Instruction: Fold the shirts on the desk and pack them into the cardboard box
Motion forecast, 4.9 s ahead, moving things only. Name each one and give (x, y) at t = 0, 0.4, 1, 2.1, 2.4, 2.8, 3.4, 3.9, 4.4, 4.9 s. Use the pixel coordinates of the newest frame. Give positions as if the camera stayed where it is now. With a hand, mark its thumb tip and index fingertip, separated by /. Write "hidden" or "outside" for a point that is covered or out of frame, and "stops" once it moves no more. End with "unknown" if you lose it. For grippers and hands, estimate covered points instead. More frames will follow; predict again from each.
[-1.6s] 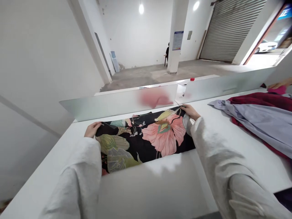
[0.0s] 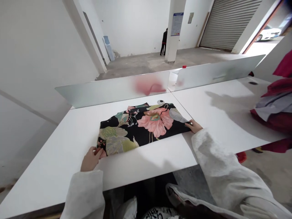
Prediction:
black floral shirt: (141, 130) (146, 143) (144, 143) (143, 142) (143, 141) (144, 139) (148, 138) (150, 137) stops
left hand: (103, 148)/(100, 151) (98, 153)/(96, 149) (120, 127)/(115, 127) (122, 121)/(121, 122) (119, 116)/(120, 117) (127, 149)/(128, 137) (126, 159)/(127, 144) (135, 114)/(136, 113) (136, 115)/(137, 114) (139, 116)/(139, 113)
right hand: (184, 123)/(187, 124) (192, 126)/(192, 124) (166, 114)/(168, 113) (164, 109)/(166, 112) (165, 105)/(166, 106) (172, 121)/(168, 116) (179, 147)/(176, 138) (167, 156)/(164, 153) (177, 148)/(176, 147) (198, 141)/(202, 140)

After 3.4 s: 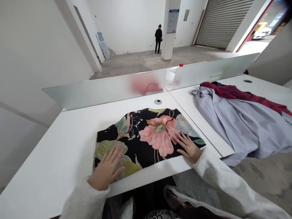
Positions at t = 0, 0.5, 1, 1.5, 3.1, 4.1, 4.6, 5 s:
black floral shirt: (145, 141) (147, 139) (146, 138) (147, 138) (143, 131) (140, 141) (123, 148) (118, 148)
left hand: (122, 165)/(123, 149) (131, 116)/(132, 115) (133, 116)/(134, 115) (136, 117)/(135, 114) (179, 118)/(178, 116) (138, 103)/(139, 102) (101, 137)/(101, 137) (105, 122)/(107, 121)
right hand: (177, 149)/(174, 139) (165, 160)/(162, 157) (176, 151)/(174, 149) (196, 142)/(200, 140) (202, 142)/(203, 140) (153, 141)/(147, 135) (85, 187)/(81, 176) (114, 148)/(107, 140)

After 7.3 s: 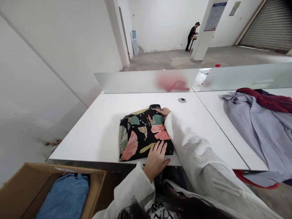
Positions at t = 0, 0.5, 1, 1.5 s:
black floral shirt: (144, 134) (150, 131) (150, 129) (152, 132)
left hand: (171, 160)/(167, 144) (176, 153)/(175, 144) (162, 149)/(158, 141) (133, 145)/(126, 146)
right hand: (156, 110)/(160, 114) (167, 111)/(167, 112) (167, 110)/(167, 111) (179, 139)/(180, 140)

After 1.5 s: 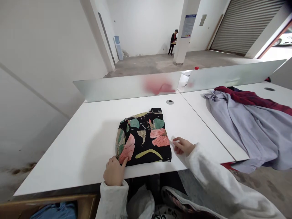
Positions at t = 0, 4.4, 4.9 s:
black floral shirt: (144, 139) outside outside
left hand: (124, 158)/(117, 159) outside outside
right hand: (172, 142)/(173, 143) outside outside

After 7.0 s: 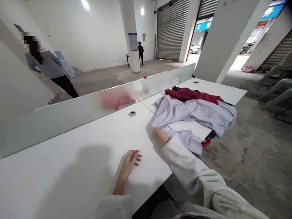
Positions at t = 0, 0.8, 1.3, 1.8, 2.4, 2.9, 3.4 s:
lavender striped button-up shirt: (192, 119) (183, 134) (163, 141) (162, 155) (57, 195) hidden hidden
left hand: (138, 151)/(139, 153) (155, 135)/(155, 134) (126, 136)/(132, 138) (128, 140)/(130, 137) unknown
right hand: (152, 133)/(151, 131) (155, 130)/(156, 127) (174, 104)/(169, 108) (161, 123)/(164, 122) (172, 49)/(159, 49) unknown

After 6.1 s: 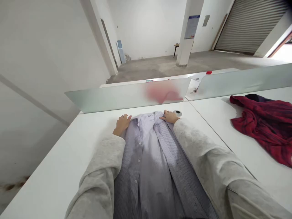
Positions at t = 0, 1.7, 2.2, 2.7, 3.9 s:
right hand: (160, 116)/(165, 112) (217, 184)/(220, 186) (248, 155)/(245, 153) (204, 218)/(200, 193) outside

